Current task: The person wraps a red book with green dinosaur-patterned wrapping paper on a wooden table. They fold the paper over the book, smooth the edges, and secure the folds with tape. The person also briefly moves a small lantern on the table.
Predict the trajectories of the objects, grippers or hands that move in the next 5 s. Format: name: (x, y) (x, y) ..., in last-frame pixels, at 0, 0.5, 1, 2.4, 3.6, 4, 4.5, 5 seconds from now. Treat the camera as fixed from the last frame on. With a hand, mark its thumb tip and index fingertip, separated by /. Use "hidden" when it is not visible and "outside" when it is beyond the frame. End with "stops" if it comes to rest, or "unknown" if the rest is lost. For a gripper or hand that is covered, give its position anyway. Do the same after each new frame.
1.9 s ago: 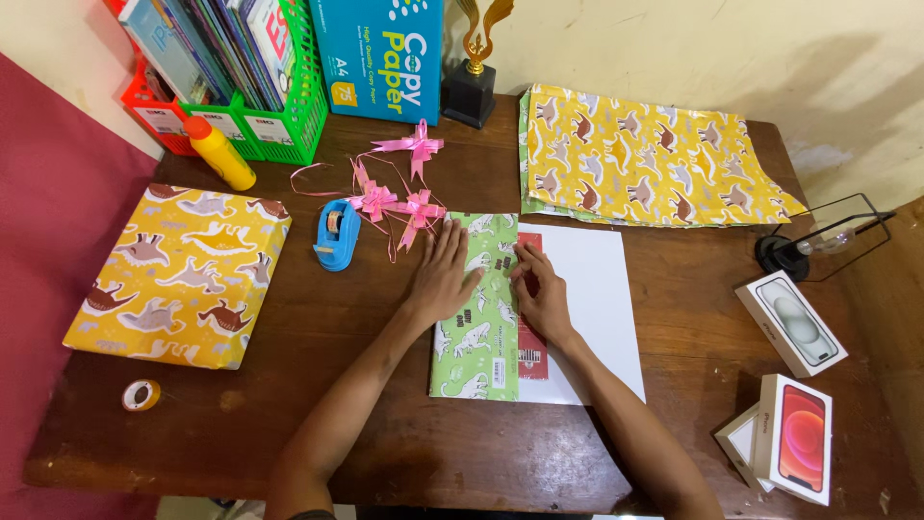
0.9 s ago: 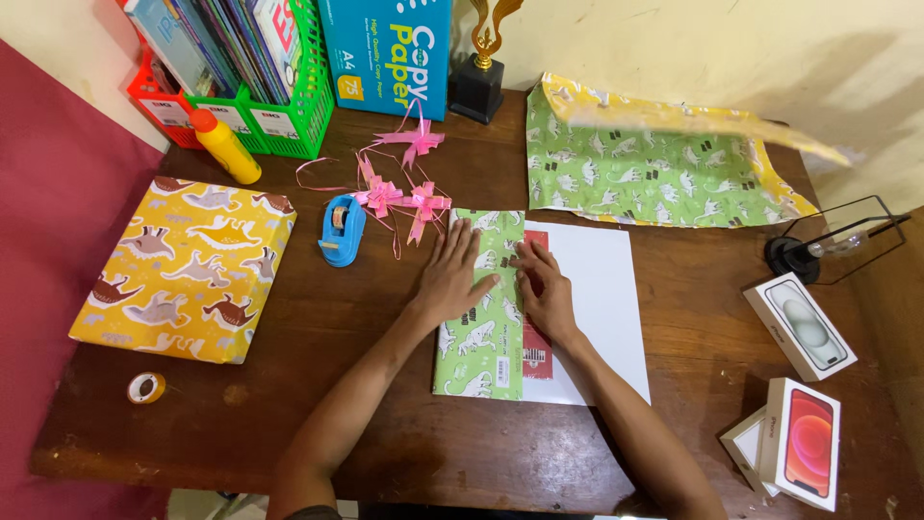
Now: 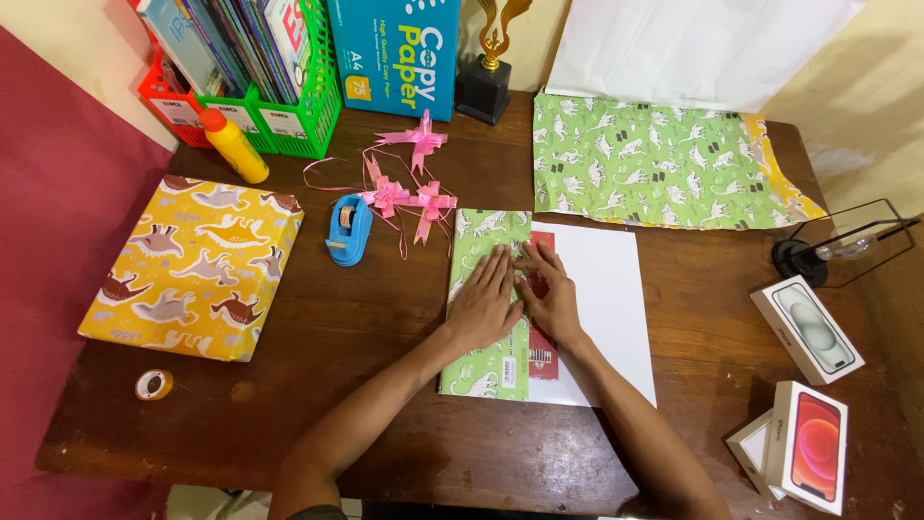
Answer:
left hand: (517, 304)/(505, 261) (504, 276)/(485, 241) (488, 261)/(474, 225) (485, 264)/(469, 238) (466, 256)/(453, 255) (459, 276)/(448, 275) (461, 271)/(447, 289) (455, 295)/(446, 304)

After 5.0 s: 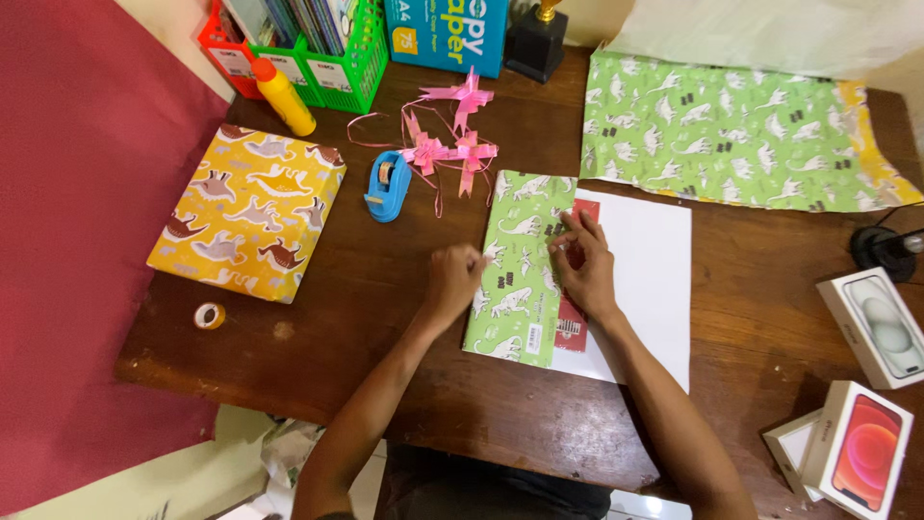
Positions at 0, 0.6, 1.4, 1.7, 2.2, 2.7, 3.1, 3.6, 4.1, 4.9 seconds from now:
left hand: (489, 259)/(479, 267) (499, 195)/(489, 203) (491, 202)/(482, 219) (497, 201)/(485, 212) (472, 315)/(462, 325) (498, 196)/(488, 205) (479, 310)/(464, 319) (503, 199)/(491, 212) (476, 287)/(472, 286) (486, 292)/(476, 301)

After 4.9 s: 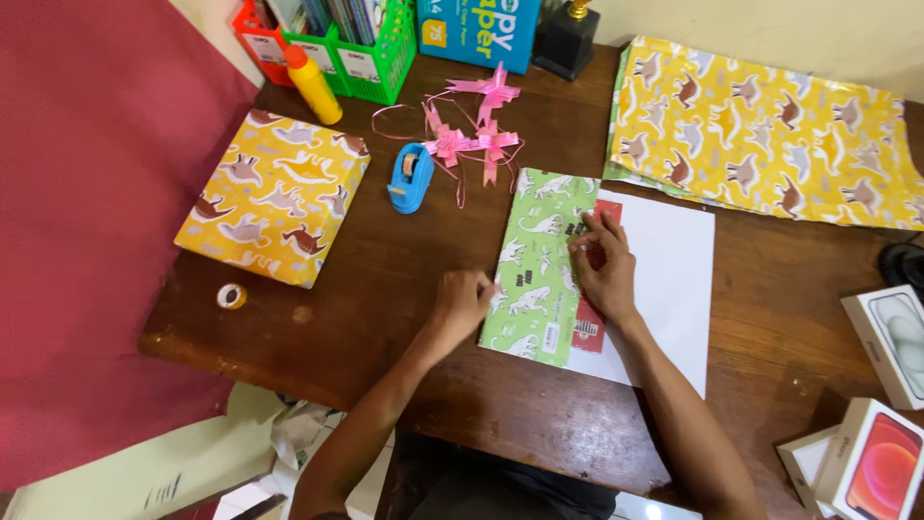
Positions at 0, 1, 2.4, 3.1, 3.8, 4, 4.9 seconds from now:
left hand: (500, 285)/(489, 294) (499, 256)/(489, 264) (502, 250)/(489, 261) (483, 314)/(474, 321) (515, 184)/(508, 192) (522, 170)/(514, 179) (572, 280)/(571, 227)
right hand: (573, 250)/(575, 244) (570, 247)/(572, 244) (572, 249)/(574, 246) (570, 250)/(571, 247) (571, 253)/(574, 248) (573, 253)/(574, 248) (584, 247)/(588, 227)

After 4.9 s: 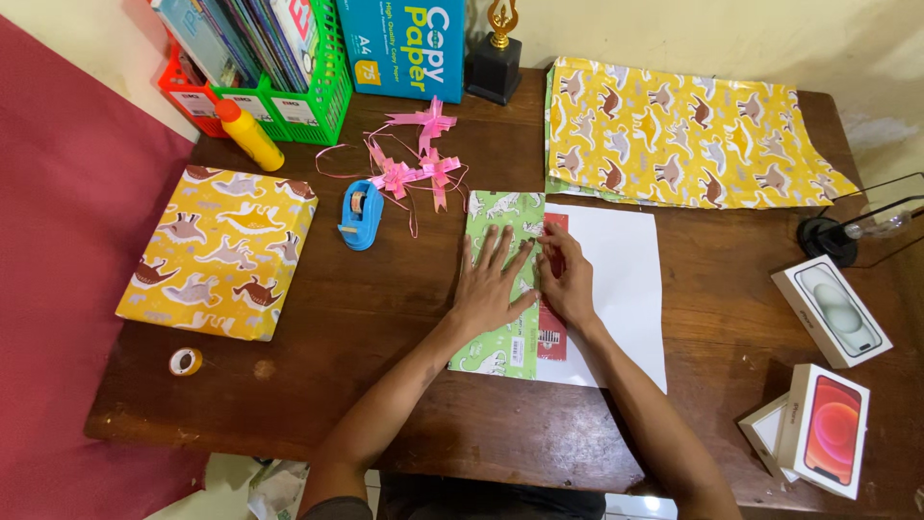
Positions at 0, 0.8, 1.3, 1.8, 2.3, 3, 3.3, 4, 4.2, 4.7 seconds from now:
green dinosaur wrapping paper sheet: (557, 289) (558, 287) (552, 286) (551, 287) (548, 286) (544, 285) (548, 282) (536, 285) (514, 284) (503, 279)
left hand: (536, 291)/(527, 240) (536, 286)/(539, 244) (560, 279)/(556, 243) (564, 279)/(564, 246) (564, 281)/(564, 245) (561, 282)/(562, 245) (564, 281)/(563, 245) (525, 258)/(530, 215) (507, 266)/(520, 222) (477, 253)/(484, 233)
right hand: (542, 258)/(543, 238) (542, 255)/(545, 240) (584, 282)/(606, 267) (568, 300)/(564, 279) (617, 284)/(650, 293) (611, 281)/(660, 287) (614, 281)/(653, 279) (601, 260)/(627, 227) (563, 255)/(576, 217) (496, 258)/(489, 230)

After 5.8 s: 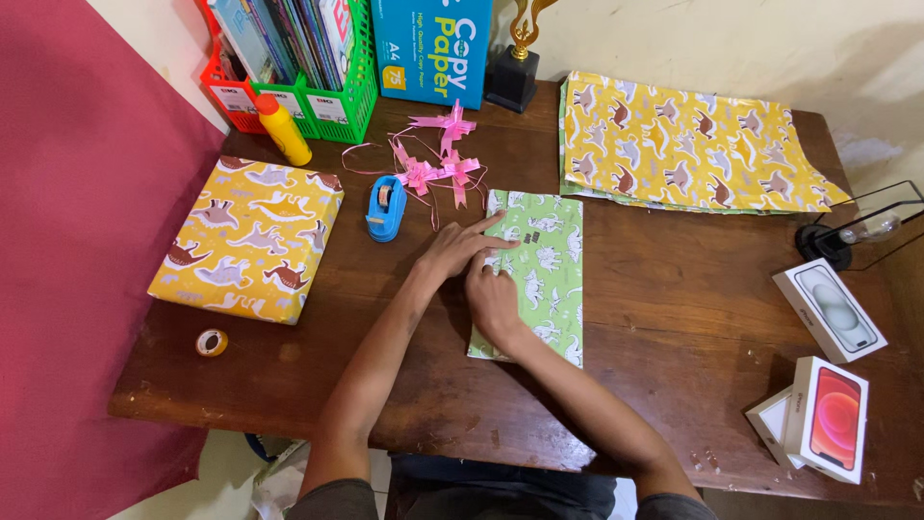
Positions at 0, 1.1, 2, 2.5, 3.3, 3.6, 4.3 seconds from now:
left hand: (485, 250)/(514, 243) (500, 257)/(503, 216) (500, 282)/(486, 295) (500, 285)/(499, 238) (507, 275)/(515, 270) (510, 273)/(518, 267) (503, 268)/(516, 267)
right hand: (484, 286)/(488, 248) (557, 271)/(587, 270) (555, 249)/(564, 224) (534, 261)/(565, 225) (508, 298)/(533, 253) (510, 285)/(523, 258) (520, 288)/(528, 258)

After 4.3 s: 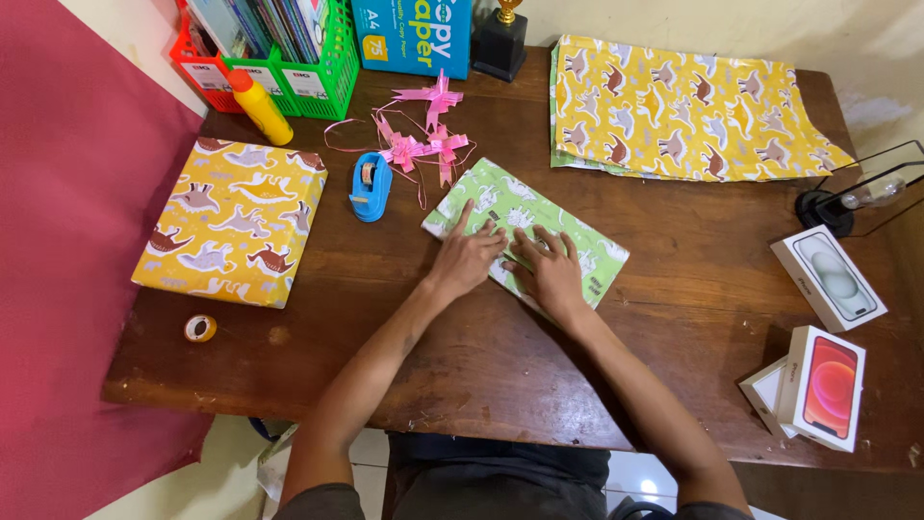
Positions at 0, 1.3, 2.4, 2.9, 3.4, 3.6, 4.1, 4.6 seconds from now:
left hand: (491, 247)/(504, 246) (530, 294)/(530, 244) (510, 265)/(534, 251) (505, 261)/(530, 257) (508, 267)/(530, 256) (517, 274)/(530, 257) (518, 313)/(525, 272) (502, 299)/(505, 260)
right hand: (506, 267)/(515, 236) (536, 280)/(535, 257) (552, 271)/(544, 263) (518, 314)/(539, 246) (515, 300)/(539, 250) (517, 300)/(537, 252) (522, 299)/(535, 269) (504, 288)/(516, 266)

